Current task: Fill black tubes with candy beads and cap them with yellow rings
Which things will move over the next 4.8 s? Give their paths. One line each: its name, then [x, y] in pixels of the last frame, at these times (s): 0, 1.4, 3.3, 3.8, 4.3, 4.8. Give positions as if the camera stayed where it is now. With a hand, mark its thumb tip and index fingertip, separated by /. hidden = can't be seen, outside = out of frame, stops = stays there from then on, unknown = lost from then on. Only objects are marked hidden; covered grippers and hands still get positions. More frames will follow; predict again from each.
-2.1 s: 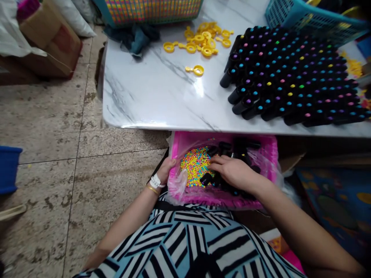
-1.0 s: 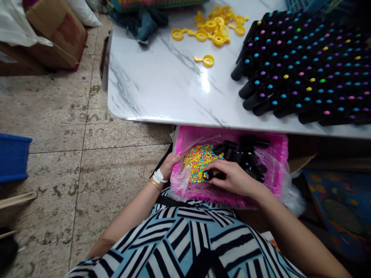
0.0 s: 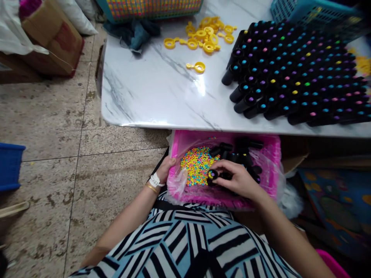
black plastic tube: [213, 175] [238, 123] [233, 98] stops
black plastic tube: hidden [216, 180] [216, 180] [216, 180] [197, 176] [216, 170]
right hand: [214, 179]/[211, 170] [239, 131]/[245, 122] [229, 144]/[223, 139] [222, 169]/[213, 163] [201, 179]/[197, 178] [218, 174]/[213, 168]

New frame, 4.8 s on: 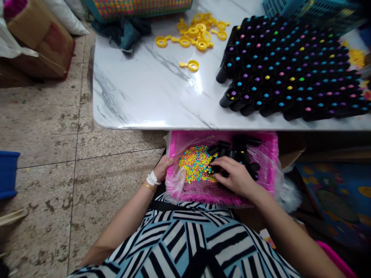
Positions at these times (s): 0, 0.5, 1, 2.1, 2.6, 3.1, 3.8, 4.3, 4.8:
pink plastic basket with bead-filled liner: [222, 168] [219, 170] [217, 172] [221, 167] [218, 173] [216, 176] [219, 169] [215, 168] [215, 169]
black plastic tube: [214, 170] [224, 157] [217, 105] [217, 105] [217, 105] [217, 105] [212, 88] [220, 82] [221, 83]
black plastic tube: hidden hidden hidden [197, 174] [207, 115] [204, 105] [205, 74] [215, 70] [216, 73]
right hand: [216, 174]/[210, 167] [222, 161]/[223, 151] [223, 124]/[223, 129] [200, 178]/[195, 169] [207, 128]/[211, 120] [195, 141]/[190, 131] [168, 94]/[173, 63] [178, 70]/[185, 50] [219, 155]/[208, 151]

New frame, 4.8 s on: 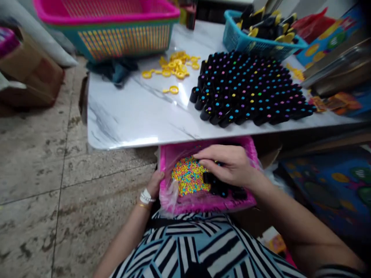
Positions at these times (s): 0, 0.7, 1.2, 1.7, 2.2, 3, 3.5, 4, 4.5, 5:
pink plastic basket with bead-filled liner: [208, 176] [214, 174] [211, 174] [211, 177] [208, 176] [207, 175] [208, 176] [220, 179] [216, 179] [216, 177]
black plastic tube: hidden [201, 171] [202, 176] [203, 165] [207, 164] [210, 147] [194, 117] stops
black plastic tube: [208, 178] [208, 178] [208, 178] [208, 178] [208, 178] [208, 178] [208, 178] [200, 181] [203, 187] [207, 174]
left hand: [165, 172]/[172, 166] [166, 173]/[174, 166] [166, 173]/[175, 164] [167, 171]/[175, 164] [168, 170]/[175, 164] [169, 165]/[168, 165] [167, 169]/[170, 167] [182, 181]/[181, 177] [177, 180]/[177, 177] [174, 177]/[178, 174]
right hand: [203, 162]/[194, 160] [202, 180]/[198, 179] [202, 183]/[199, 173] [205, 168]/[199, 157] [210, 166]/[203, 156] [206, 151]/[212, 140] [194, 129]/[193, 129] [200, 184]/[197, 182] [201, 191]/[197, 181] [212, 176]/[204, 170]

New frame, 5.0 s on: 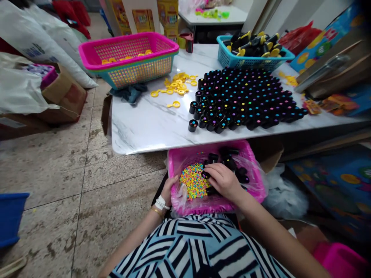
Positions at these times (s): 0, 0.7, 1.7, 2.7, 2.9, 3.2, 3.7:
black plastic tube: [206, 175] [207, 171] [201, 130] stops
black plastic tube: hidden hidden [206, 189] [201, 189] [198, 183] [196, 190] [209, 183]
right hand: [212, 176]/[204, 171] [205, 175]/[206, 167] [209, 191]/[206, 191] [205, 189]/[197, 185] [200, 185]/[198, 184] [198, 192]/[193, 189] [214, 184]/[207, 182]

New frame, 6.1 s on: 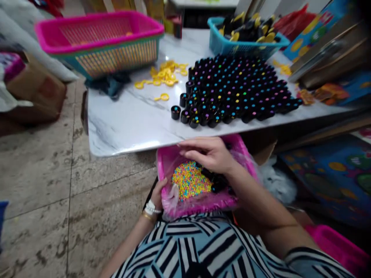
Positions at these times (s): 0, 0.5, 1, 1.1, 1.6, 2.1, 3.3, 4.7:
black plastic tube: hidden [188, 187] [192, 181] [190, 181] [193, 184] [196, 180] [193, 163] [200, 164]
right hand: [188, 155]/[180, 145] [197, 188]/[199, 182] [191, 186]/[189, 182] [190, 185]/[187, 183] [195, 189]/[190, 180] [199, 181]/[195, 178] [196, 166]/[188, 161] [202, 168]/[200, 163]

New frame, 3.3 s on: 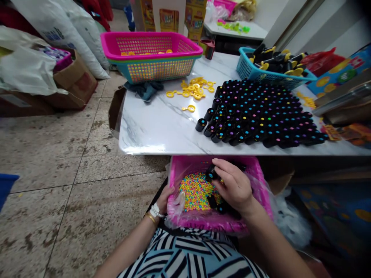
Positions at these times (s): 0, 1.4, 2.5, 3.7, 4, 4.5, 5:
black plastic tube: [212, 175] [216, 178] [206, 138] stops
black plastic tube: [212, 202] [212, 202] [212, 202] [202, 192] [195, 199] [206, 194] [202, 189]
right hand: [215, 179]/[211, 172] [218, 182]/[220, 176] [208, 150]/[210, 154] [203, 196]/[202, 188] [199, 202]/[193, 200] [211, 196]/[205, 191] [205, 192]/[199, 188]

